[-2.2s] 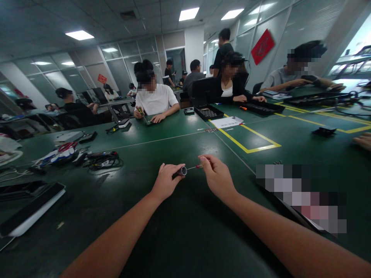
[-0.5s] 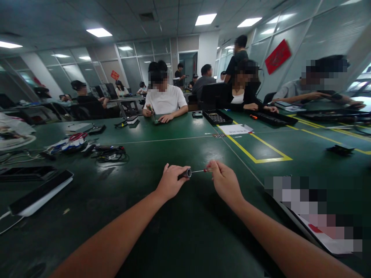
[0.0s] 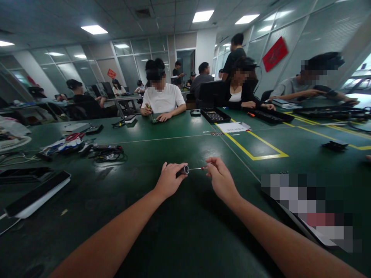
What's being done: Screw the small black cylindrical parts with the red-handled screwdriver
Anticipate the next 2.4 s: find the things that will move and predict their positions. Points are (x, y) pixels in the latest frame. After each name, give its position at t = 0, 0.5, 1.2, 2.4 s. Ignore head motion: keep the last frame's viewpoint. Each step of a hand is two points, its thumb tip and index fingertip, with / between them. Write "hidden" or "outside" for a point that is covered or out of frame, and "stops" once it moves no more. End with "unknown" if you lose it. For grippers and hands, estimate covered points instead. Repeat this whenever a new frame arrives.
red-handled screwdriver: (202, 168) (207, 166) (204, 166) (211, 161)
left hand: (185, 174)/(188, 165) (183, 173)/(188, 165) (186, 175)/(190, 167) (196, 178)/(193, 172)
right hand: (208, 162)/(205, 162) (214, 158)/(211, 163) (209, 160)/(206, 164) (220, 155)/(215, 158)

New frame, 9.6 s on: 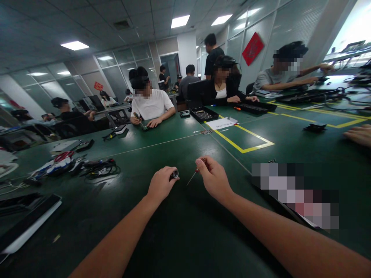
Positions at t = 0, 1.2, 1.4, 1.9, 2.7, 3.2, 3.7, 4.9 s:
left hand: (177, 178)/(178, 172) (182, 178)/(180, 171) (182, 178)/(181, 171) (182, 179)/(180, 171) (183, 180)/(182, 172) (184, 180)/(182, 172) (184, 180)/(181, 171) (185, 183)/(182, 173)
right hand: (197, 159)/(196, 166) (194, 163)/(190, 171) (194, 164)/(190, 165) (195, 166)/(191, 163) (204, 156)/(202, 163) (198, 158)/(196, 164) stops

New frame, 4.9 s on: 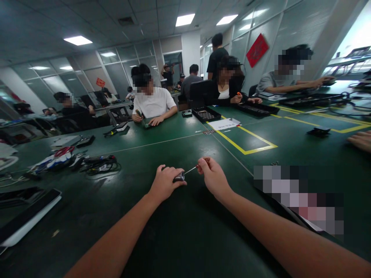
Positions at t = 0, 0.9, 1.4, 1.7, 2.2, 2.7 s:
red-handled screwdriver: (197, 166) (197, 167) (197, 167) (199, 166) (202, 161) (204, 159)
small black cylindrical part: (179, 178) (180, 177) (181, 177) (180, 176) (176, 170) (183, 174)
left hand: (186, 182)/(183, 172) (187, 183)/(185, 173) (187, 182)/(185, 172) (186, 180)/(183, 171) (181, 173)/(181, 166) (187, 179)/(187, 171)
right hand: (199, 158)/(198, 164) (199, 160)/(198, 165) (200, 159)/(198, 165) (201, 159)/(200, 164) (207, 155)/(204, 158) (209, 154)/(205, 157)

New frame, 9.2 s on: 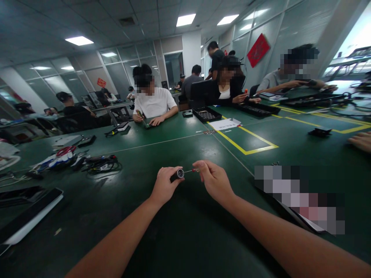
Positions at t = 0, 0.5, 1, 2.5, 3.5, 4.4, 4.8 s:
red-handled screwdriver: (195, 171) (195, 169) (195, 169) (196, 166) (196, 169) (202, 166) (197, 165)
right hand: (199, 161)/(193, 168) (200, 161)/(194, 165) (200, 163)/(196, 161) (200, 158)/(198, 163) (202, 162)/(198, 163) (206, 155)/(204, 162) (202, 158)/(199, 162)

